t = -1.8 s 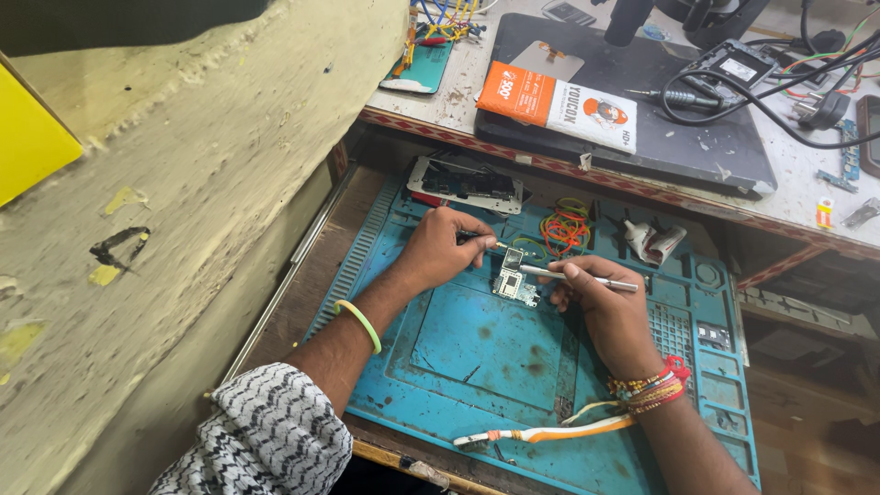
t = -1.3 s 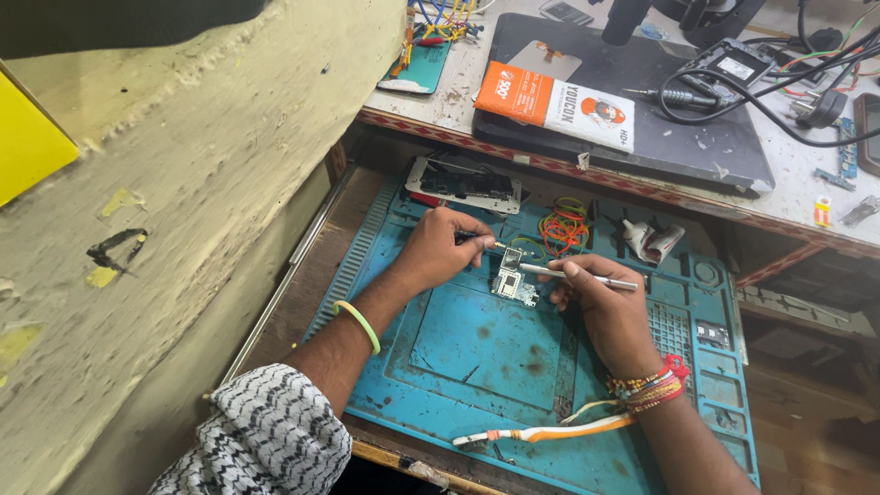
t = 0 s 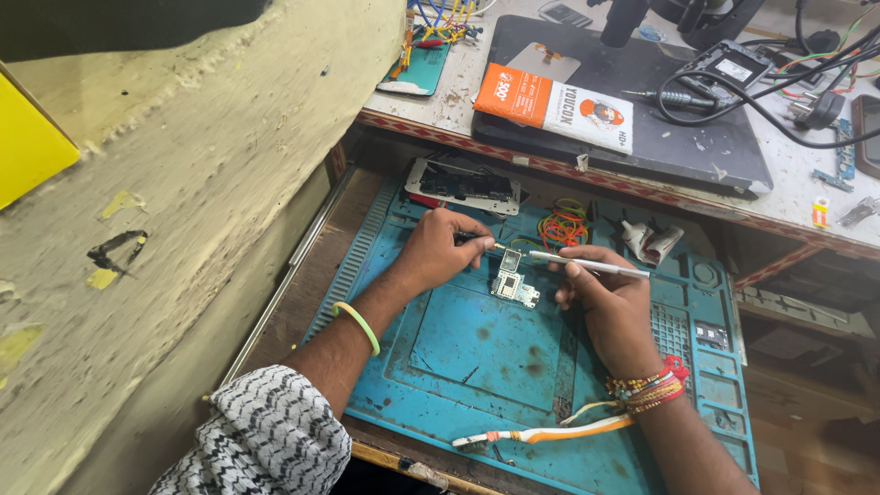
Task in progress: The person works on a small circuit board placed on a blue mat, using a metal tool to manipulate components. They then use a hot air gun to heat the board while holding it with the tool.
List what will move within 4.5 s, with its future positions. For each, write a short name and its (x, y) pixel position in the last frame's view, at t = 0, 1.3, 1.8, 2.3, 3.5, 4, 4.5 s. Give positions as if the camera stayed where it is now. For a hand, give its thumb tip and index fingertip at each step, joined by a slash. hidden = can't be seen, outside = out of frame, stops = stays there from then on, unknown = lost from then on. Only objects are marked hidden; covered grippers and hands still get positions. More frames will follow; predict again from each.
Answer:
small phone circuit board: (516, 279) (516, 277) (516, 279) (516, 278) (513, 275) (513, 265) (514, 261)
left hand: (489, 242)/(492, 242) (489, 242)/(492, 242) (489, 242)/(493, 244) (489, 243)/(493, 243) (487, 239)/(490, 238) (483, 232)/(487, 231) (483, 232)/(491, 223)
right hand: (572, 267)/(565, 254) (577, 260)/(563, 264) (578, 258)/(565, 274) (575, 255)/(562, 269) (572, 265)/(558, 266) (559, 274)/(549, 264) (561, 274)/(552, 259)

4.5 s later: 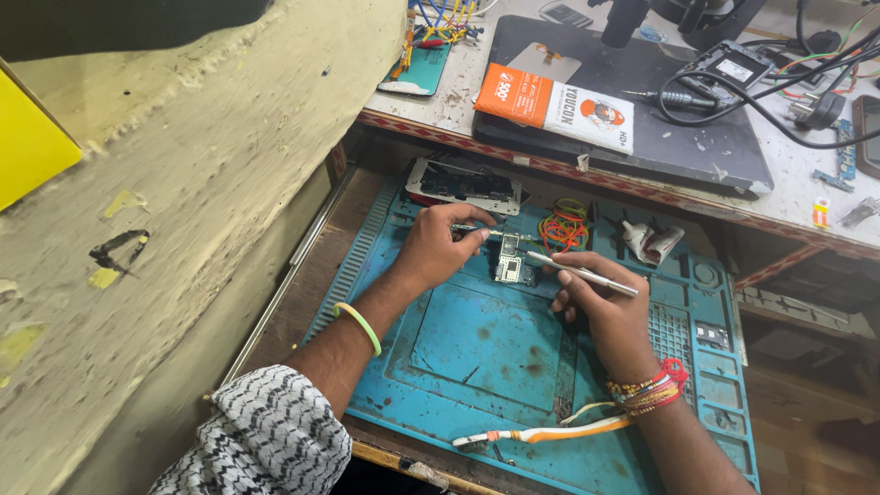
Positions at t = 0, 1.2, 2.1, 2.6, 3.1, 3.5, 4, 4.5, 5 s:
small phone circuit board: (516, 261) (515, 250) (510, 242) (515, 241) (512, 245) (508, 244) (510, 245) (506, 235) (508, 237)
silver metal scalpel tool: (580, 272) (589, 267) (587, 274) (597, 274) (595, 280) (594, 277) (604, 281) (531, 282) (531, 282)
left hand: (485, 232)/(492, 223) (478, 226)/(485, 222) (475, 233)/(478, 206) (498, 261)/(488, 198) (498, 271)/(498, 207) (497, 268)/(503, 208) (501, 271)/(504, 210) (498, 266)/(503, 209) (493, 266)/(510, 213)
right hand: (563, 275)/(554, 260) (573, 266)/(559, 263) (584, 266)/(569, 266) (584, 265)/(570, 263) (581, 275)/(567, 273) (585, 274)/(573, 267) (590, 262)/(576, 287) (814, 191)/(830, 192) (849, 149)/outside

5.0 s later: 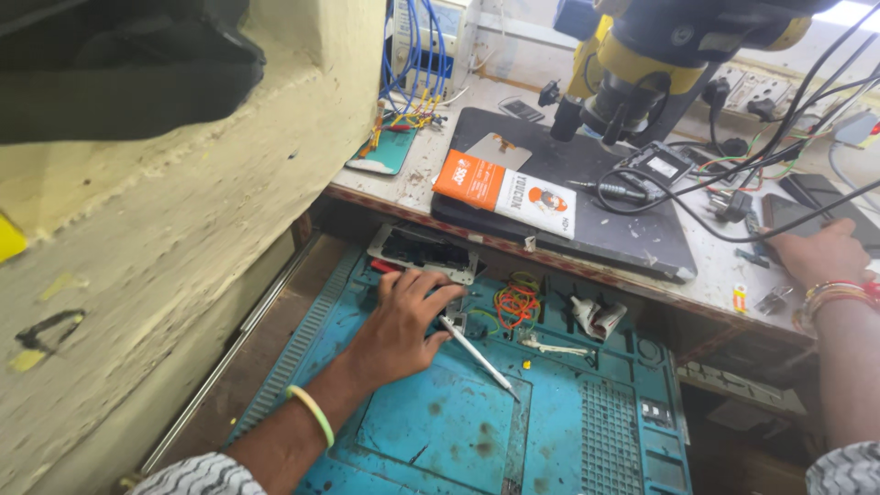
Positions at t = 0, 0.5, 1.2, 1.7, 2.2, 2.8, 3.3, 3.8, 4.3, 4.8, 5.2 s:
small phone circuit board: (461, 315) (475, 324) (477, 306) (451, 341) (460, 353) stops
silver metal scalpel tool: (478, 356) (478, 356) (493, 342) (506, 335) (539, 395) (538, 396) (542, 392) (542, 386) (543, 383) (549, 389) (555, 384)
left hand: (446, 343)/(462, 293) (459, 342)/(473, 291) (467, 333)/(477, 271) (440, 364)/(450, 300) (448, 379)/(460, 316) (449, 379)/(461, 324) (447, 381)/(461, 324) (448, 381)/(461, 325) stops
right hand: (761, 235)/(838, 234) (798, 211)/outside (516, 380)/(527, 367) (519, 377)/(527, 370) (517, 379)/(514, 367) (509, 386)/(502, 375) (514, 385)/(508, 373) (515, 382)/(506, 370) (512, 382)/(507, 360) (526, 375)/(516, 367) (523, 378)/(516, 378)

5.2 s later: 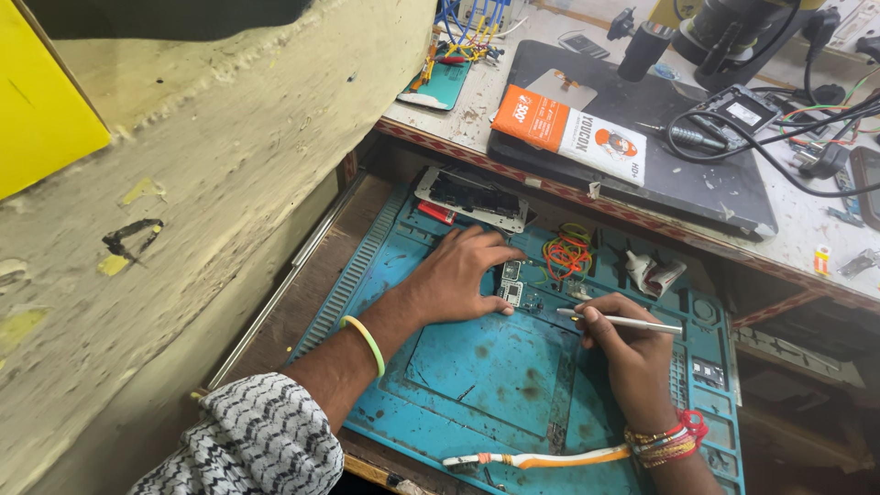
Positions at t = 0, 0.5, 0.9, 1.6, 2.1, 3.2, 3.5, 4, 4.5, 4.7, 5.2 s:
small phone circuit board: (520, 287) (521, 287) (521, 288) (522, 288) (522, 289) (519, 295) (519, 302) (517, 306) (522, 299) (531, 279) (532, 269)
silver metal scalpel tool: (619, 320) (615, 315) (607, 318) (607, 317) (614, 317) (638, 326) (620, 341) (558, 399) stops
left hand: (507, 317)/(520, 258) (508, 311)/(522, 255) (508, 313)/(522, 256) (508, 312)/(524, 258) (509, 314)/(523, 257) (505, 319)/(526, 263) (493, 318)/(535, 271) (499, 334)/(538, 275) (510, 322)/(544, 268) (506, 289)/(528, 276) (504, 277)/(519, 281)
right hand: (587, 312)/(578, 312) (589, 310)/(580, 303) (582, 314)/(571, 303) (584, 312)/(575, 302) (592, 307)/(582, 304) (627, 302)/(610, 337) (589, 323)/(593, 328) (610, 306)/(599, 331) (573, 323)/(575, 311) stops

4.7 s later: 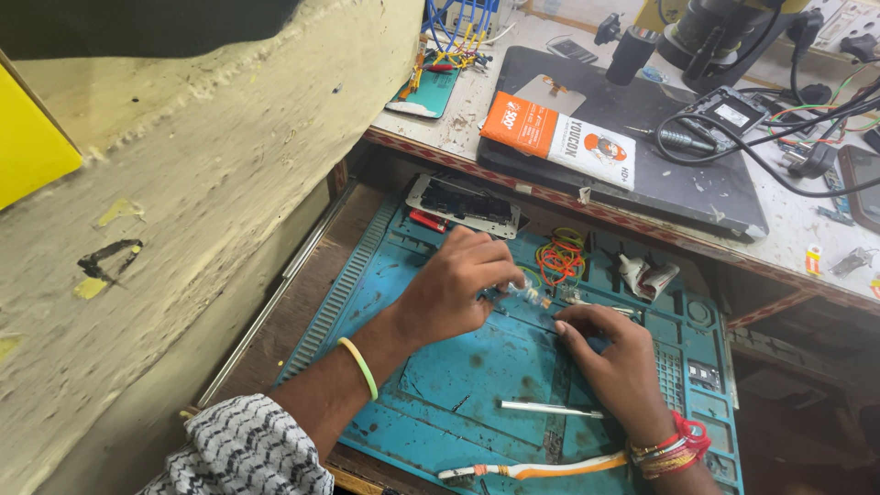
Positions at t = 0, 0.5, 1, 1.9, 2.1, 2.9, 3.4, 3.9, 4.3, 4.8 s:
small phone circuit board: (523, 286) (523, 276) (510, 301) (526, 307) (528, 312) (532, 331) stops
left hand: (498, 297)/(519, 283) (496, 285)/(511, 289) (510, 313)/(519, 301) (507, 314)/(520, 320) (510, 319)/(522, 325) (514, 336)/(525, 341) (516, 337)/(526, 344) (514, 337)/(524, 341) (515, 339)/(524, 345) (513, 330)/(526, 337)
right hand: (561, 329)/(563, 316) (563, 326)/(566, 316) (561, 328)/(562, 321) (547, 346)/(549, 315) (547, 346)/(552, 324) (540, 361)/(548, 349) (539, 364)/(546, 347) (539, 361)/(548, 346) (539, 365)/(546, 350) (547, 356)/(551, 337)

